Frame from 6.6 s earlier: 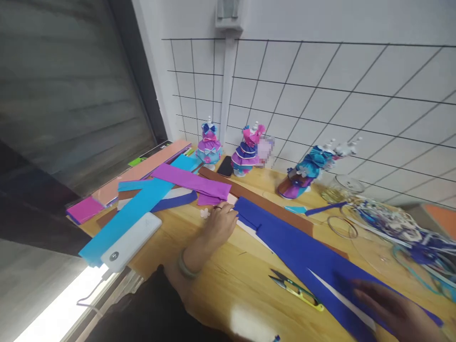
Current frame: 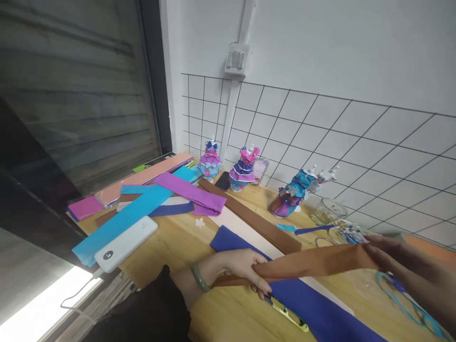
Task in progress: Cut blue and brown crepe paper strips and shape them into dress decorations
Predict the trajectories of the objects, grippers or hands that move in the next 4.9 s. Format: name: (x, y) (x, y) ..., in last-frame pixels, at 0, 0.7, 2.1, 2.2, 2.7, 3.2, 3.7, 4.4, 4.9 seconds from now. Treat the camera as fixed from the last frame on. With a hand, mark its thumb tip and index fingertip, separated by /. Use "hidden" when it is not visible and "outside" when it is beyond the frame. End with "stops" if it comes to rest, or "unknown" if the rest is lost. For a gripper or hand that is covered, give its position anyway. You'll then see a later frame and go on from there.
brown crepe paper strip: (306, 263) (249, 231) (232, 228) (232, 225) (233, 222) (236, 225) (237, 219) stops
narrow blue crepe paper strip: hidden hidden (290, 288) (290, 288) (261, 252) (290, 281) (277, 286) (281, 287) (289, 271)
wide blue crepe paper sheet: (296, 294) (296, 294) (292, 267) (290, 264) (305, 281) stops
left hand: (271, 295)/(271, 288) (254, 240)/(254, 236) (235, 210)/(237, 207) (234, 210)/(235, 208) (239, 219)/(238, 214) (240, 219)/(242, 217) (249, 227)/(252, 225) (261, 244)/(258, 245) (259, 251)/(257, 244)
right hand: (370, 248)/(363, 241) (274, 223)/(280, 202) (277, 235)/(275, 237) (276, 233)/(272, 230) (262, 253)/(260, 245) (278, 247)/(277, 248) (258, 258)/(258, 256) (262, 258)/(260, 255) (288, 274)/(280, 259)

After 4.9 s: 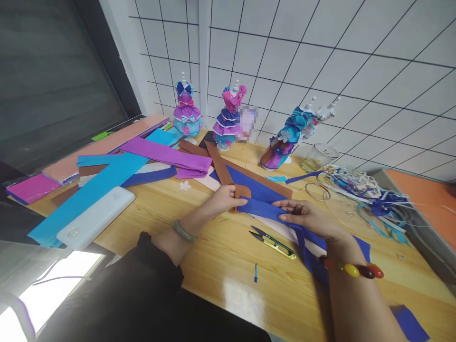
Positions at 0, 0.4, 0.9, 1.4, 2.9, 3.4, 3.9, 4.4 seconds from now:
brown crepe paper strip: (223, 173) (234, 183) (239, 188) (237, 184) (232, 197) (232, 191) stops
narrow blue crepe paper strip: (281, 216) (272, 206) (270, 207) (265, 191) (238, 174) (229, 182) (236, 184) (238, 178)
left hand: (250, 203)/(248, 196) (259, 227)/(257, 223) (266, 245)/(267, 237) (258, 220)/(265, 207) (271, 242)/(274, 220) (268, 229)/(262, 203) (273, 218)/(269, 205) (264, 201)/(265, 198)
right hand: (280, 219)/(272, 207) (282, 199)/(277, 186) (275, 201)/(274, 181) (280, 201)/(279, 194) (251, 170)/(244, 158) (260, 220)/(262, 223) (270, 220)/(266, 222) (269, 219)/(266, 223)

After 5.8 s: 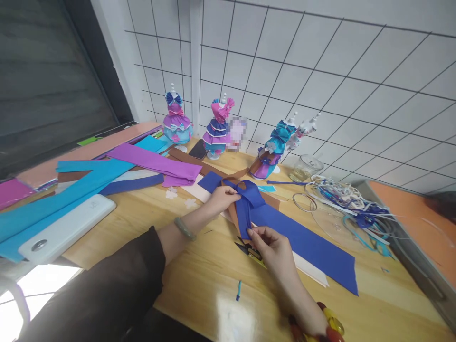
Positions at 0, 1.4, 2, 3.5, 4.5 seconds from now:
brown crepe paper strip: (232, 207) (229, 194) (226, 192) (225, 191) (227, 189)
small pale paper flower: (171, 194) hidden (168, 191) (184, 205) (182, 204)
right hand: (249, 230)/(247, 235) (256, 227)/(256, 230) (254, 230)/(255, 231) (256, 228)/(256, 231) (243, 233)/(244, 229)

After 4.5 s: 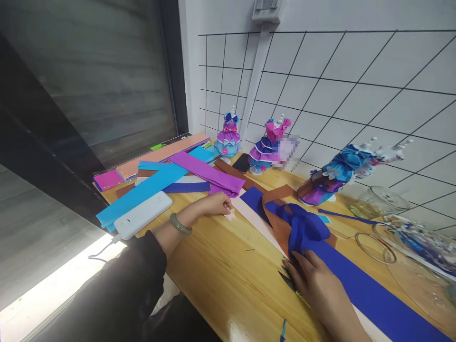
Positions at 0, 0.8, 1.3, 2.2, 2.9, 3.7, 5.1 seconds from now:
brown crepe paper strip: (274, 211) (274, 211) (274, 211) (277, 208) (296, 217) (286, 203) (282, 204)
narrow blue crepe paper strip: (303, 223) (303, 223) (303, 223) (306, 223) (321, 219) (311, 226) (306, 218)
pale pink crepe paper strip: (265, 230) (279, 230) (277, 229) (268, 226) stops
small pale paper flower: (230, 215) (247, 220) (244, 214) stops
left hand: (231, 214)/(233, 213) (247, 217)/(246, 216) (245, 213)/(243, 206) (242, 214)/(245, 219) (310, 225)/(308, 224) (307, 234)/(300, 237) (308, 233)/(306, 233)
right hand: (290, 263)/(291, 258) (301, 250)/(296, 252) (299, 253)/(294, 253) (305, 253)/(297, 255) (317, 249)/(315, 243) (296, 256)/(290, 254) (306, 250)/(312, 242)

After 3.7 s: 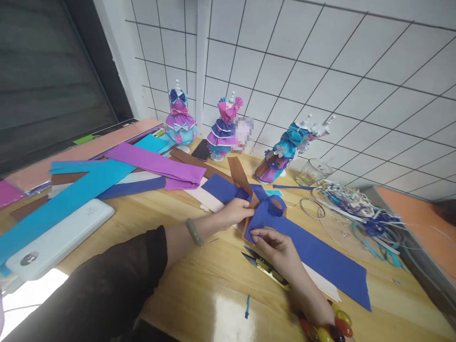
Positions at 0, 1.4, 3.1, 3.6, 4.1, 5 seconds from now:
brown crepe paper strip: (244, 187) (240, 189) (256, 200) (251, 194) (263, 204) (270, 214)
narrow blue crepe paper strip: (264, 207) (260, 200) (281, 216) (267, 203) (255, 213) (258, 205)
left hand: (263, 214)/(257, 218) (263, 213)/(262, 212) (274, 255)/(275, 248) (279, 257)/(279, 245) (279, 255)/(277, 242) (275, 242)/(274, 230)
right hand: (254, 238)/(250, 236) (262, 230)/(267, 220) (294, 202)/(292, 188) (255, 174)/(266, 181) (266, 212)/(267, 216) (260, 197)/(261, 196)

